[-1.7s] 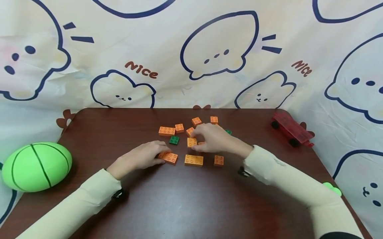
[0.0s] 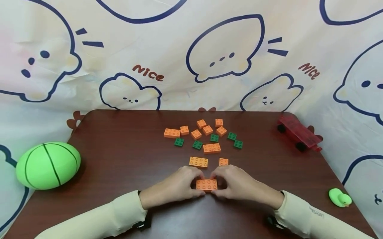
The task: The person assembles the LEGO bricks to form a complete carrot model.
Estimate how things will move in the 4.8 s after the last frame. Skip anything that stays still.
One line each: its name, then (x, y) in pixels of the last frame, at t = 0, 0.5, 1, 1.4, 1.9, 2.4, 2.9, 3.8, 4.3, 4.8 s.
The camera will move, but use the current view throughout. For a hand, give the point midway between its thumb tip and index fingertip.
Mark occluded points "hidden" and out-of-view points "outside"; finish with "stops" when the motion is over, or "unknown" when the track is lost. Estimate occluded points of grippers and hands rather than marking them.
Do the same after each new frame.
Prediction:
long orange LEGO brick: (206, 185) (207, 185) (206, 184) (206, 184) (206, 184) (205, 184) (205, 177) (203, 167) stops
long yellow-orange LEGO brick: (199, 162) (199, 162) (199, 162) (199, 162) (199, 162) (199, 162) (199, 162) (182, 159) (183, 156) (189, 162)
left hand: (201, 188) (200, 191) (199, 190) (199, 191) (195, 191) (198, 188) (199, 175) (182, 161) (186, 159) (192, 165)
right hand: (207, 187) (209, 189) (209, 188) (209, 188) (208, 190) (208, 189) (205, 182) (201, 171) (196, 168) (195, 168)

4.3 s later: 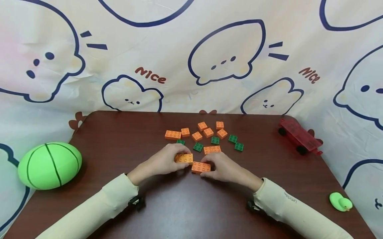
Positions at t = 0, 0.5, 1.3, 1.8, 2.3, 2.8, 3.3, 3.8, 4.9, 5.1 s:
long yellow-orange LEGO brick: (184, 158) (190, 164) stops
long orange LEGO brick: (173, 135) (173, 135) (173, 135) (173, 135) (173, 135) (173, 135) (173, 135) (172, 135) (214, 159) (211, 163)
left hand: (187, 160) (192, 167) stops
right hand: (196, 169) (195, 170) (196, 171) (197, 172) (196, 172) (196, 172) (196, 151) (170, 133) (204, 160) (201, 166)

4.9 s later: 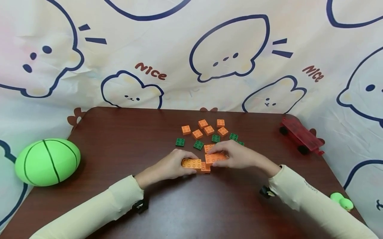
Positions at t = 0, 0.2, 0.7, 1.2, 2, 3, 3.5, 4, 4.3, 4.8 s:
long orange LEGO brick: (203, 169) (203, 171) (203, 171) (203, 171) (203, 171) (201, 172) (200, 173) (197, 173) stops
long orange LEGO brick: (215, 158) (211, 162) (211, 163) (211, 163) (211, 164) (211, 164) (212, 166) (210, 167) stops
left hand: (194, 166) (195, 167) (199, 164) (198, 165) (198, 165) (197, 165) (197, 159) (184, 129) (185, 130) (189, 134)
right hand: (205, 159) (202, 165) (202, 166) (201, 165) (202, 166) (199, 167) (200, 168) (195, 167) stops

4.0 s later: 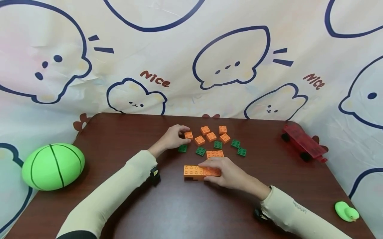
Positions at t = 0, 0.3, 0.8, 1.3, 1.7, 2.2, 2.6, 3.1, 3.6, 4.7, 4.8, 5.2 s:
small orange LEGO brick: (189, 135) (189, 135) (192, 138) (187, 162) (187, 167) (189, 167) (189, 167) (189, 167) (189, 168) (190, 169) stops
left hand: (187, 134) (188, 136) (191, 139) (187, 164) (187, 169) (188, 169) (186, 165) (186, 164) (187, 162) (189, 163) (190, 164) (190, 168)

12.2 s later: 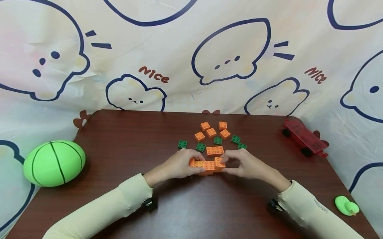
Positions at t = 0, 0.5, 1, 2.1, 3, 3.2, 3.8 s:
left hand: (202, 167) (202, 167) (201, 167) (201, 166) (201, 167) (202, 167) (201, 151)

